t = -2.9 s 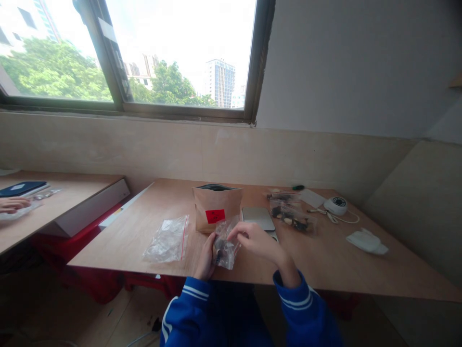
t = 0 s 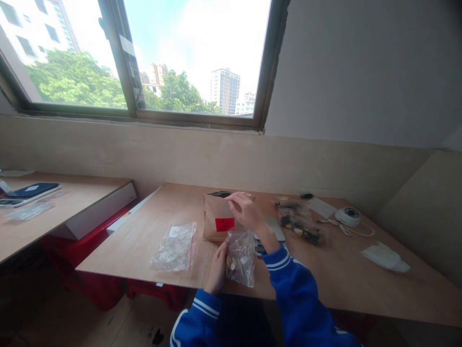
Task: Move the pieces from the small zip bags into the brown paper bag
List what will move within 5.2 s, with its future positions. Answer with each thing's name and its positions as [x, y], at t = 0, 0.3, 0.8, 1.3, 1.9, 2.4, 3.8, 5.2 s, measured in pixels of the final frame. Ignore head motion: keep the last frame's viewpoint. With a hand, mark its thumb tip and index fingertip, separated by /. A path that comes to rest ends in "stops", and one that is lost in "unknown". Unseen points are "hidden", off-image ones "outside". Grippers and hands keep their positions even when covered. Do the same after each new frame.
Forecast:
small clear zip bag: [240, 257] [241, 256] [241, 263] [243, 268] [240, 267] [242, 266] [240, 265] [239, 262]
right hand: [232, 202]/[224, 201] [262, 218]/[253, 219] [237, 262]/[231, 254] [235, 286]/[231, 250] [232, 266]/[232, 260] [244, 254]/[242, 248] [238, 263]/[235, 259] [248, 255]/[246, 252]

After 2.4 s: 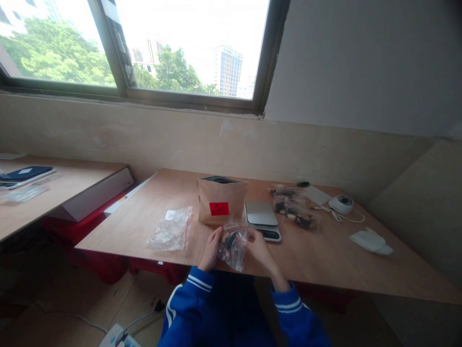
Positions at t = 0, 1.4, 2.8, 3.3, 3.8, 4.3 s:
flat dark dried piece: hidden hidden [236, 237] [259, 190] [221, 178] [221, 181]
right hand: [236, 236]/[235, 230] [230, 244]/[227, 240] [239, 236]/[238, 234] [267, 191]/[265, 187] [230, 182]/[221, 179] [232, 185]/[224, 182]

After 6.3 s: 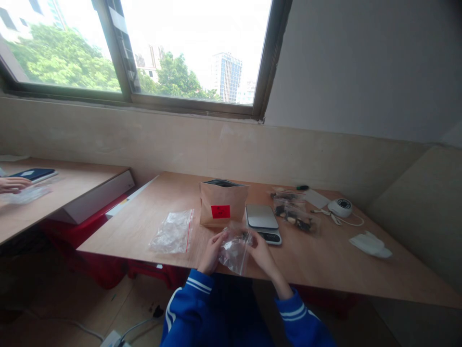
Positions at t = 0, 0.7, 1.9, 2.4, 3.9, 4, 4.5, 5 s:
small clear zip bag: [235, 250] [234, 246] [234, 247] [234, 246] [251, 266] [252, 266] [244, 258] [181, 230]
small dark dried pieces: [247, 238] [258, 237] [233, 180] hidden hidden hidden hidden hidden
left hand: [228, 233]/[232, 232] [225, 231]/[230, 230] [222, 230]/[230, 230] [223, 230]/[230, 231] [241, 232]/[239, 235] [239, 232]/[238, 234] [231, 246]/[231, 246] [160, 228]/[148, 223]
right hand: [240, 240]/[241, 230] [256, 240]/[257, 236] [230, 183]/[228, 175] [252, 192]/[249, 185] [265, 240]/[258, 244] [265, 239]/[258, 244] [281, 233]/[274, 229] [305, 214]/[305, 211]

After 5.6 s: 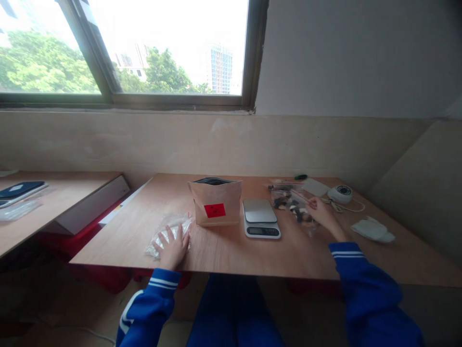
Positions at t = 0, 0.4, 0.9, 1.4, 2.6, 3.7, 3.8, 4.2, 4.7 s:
small clear zip bag: [302, 213] [281, 233] [239, 249] [241, 255] [241, 241] [243, 243] [242, 243] [243, 245] [240, 247]
bunch of dark and white dried pieces: hidden hidden hidden hidden hidden [249, 240] [248, 239] [262, 235] [220, 166]
left hand: [186, 237]/[180, 227] [188, 226]/[188, 221] [242, 248]/[243, 258] [245, 254]/[245, 269] [228, 225]/[232, 223] [234, 228]/[237, 230] [233, 227]/[237, 230] stops
right hand: [306, 204]/[307, 204] [287, 217]/[285, 220] [241, 247]/[242, 254] [247, 252]/[249, 260] [261, 244]/[257, 239] [236, 239]/[237, 229] [240, 238]/[242, 230] [263, 239]/[266, 229] [216, 171]/[224, 161]

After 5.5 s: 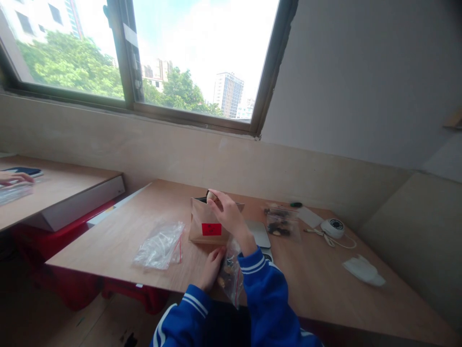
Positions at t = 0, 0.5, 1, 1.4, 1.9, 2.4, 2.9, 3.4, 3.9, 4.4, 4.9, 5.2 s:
small clear zip bag: [232, 273] [231, 274] [232, 274] [234, 270] [236, 268] [237, 262] [238, 266] [239, 272] [236, 271] [235, 269] [232, 270] [231, 273]
bunch of dark and white dried pieces: [209, 196] [213, 196] [212, 196] [221, 201] hidden hidden hidden hidden hidden hidden hidden hidden
bunch of dark and tan dried pieces: hidden hidden hidden hidden hidden hidden hidden [236, 280] [243, 268] [259, 270] [229, 184] [214, 192]
right hand: [210, 201]/[208, 190] [215, 204]/[208, 205] [222, 202]/[211, 196] [235, 196]/[222, 191] [241, 203]/[227, 198] [239, 272]/[236, 262] [223, 288]/[229, 263] [227, 282]/[232, 264] [241, 271]/[246, 262] [264, 274]/[264, 265] [230, 189]/[230, 181] [216, 197]/[208, 192]

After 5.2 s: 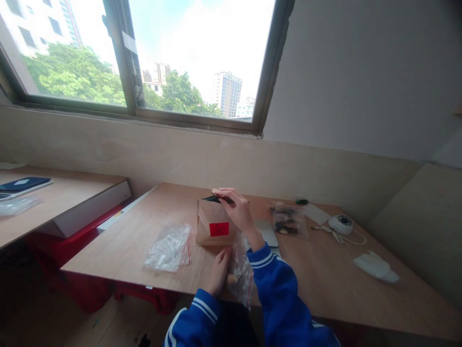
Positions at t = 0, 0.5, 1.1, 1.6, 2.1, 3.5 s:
bunch of dark and tan dried pieces: [219, 194] [212, 200] hidden hidden hidden hidden
tan dried slice: [232, 280] [232, 279] [231, 278] [234, 279] [238, 288] [225, 198]
left hand: [230, 249]/[234, 250] [231, 249]/[233, 249] [230, 249]/[233, 249] [231, 249]/[235, 252] [235, 251]/[238, 255] [234, 249]/[235, 260]
right hand: [222, 199]/[214, 194] [221, 206]/[210, 201] [232, 206]/[223, 200] [259, 269]/[254, 267] [235, 290]/[233, 282] [232, 198]/[228, 194]

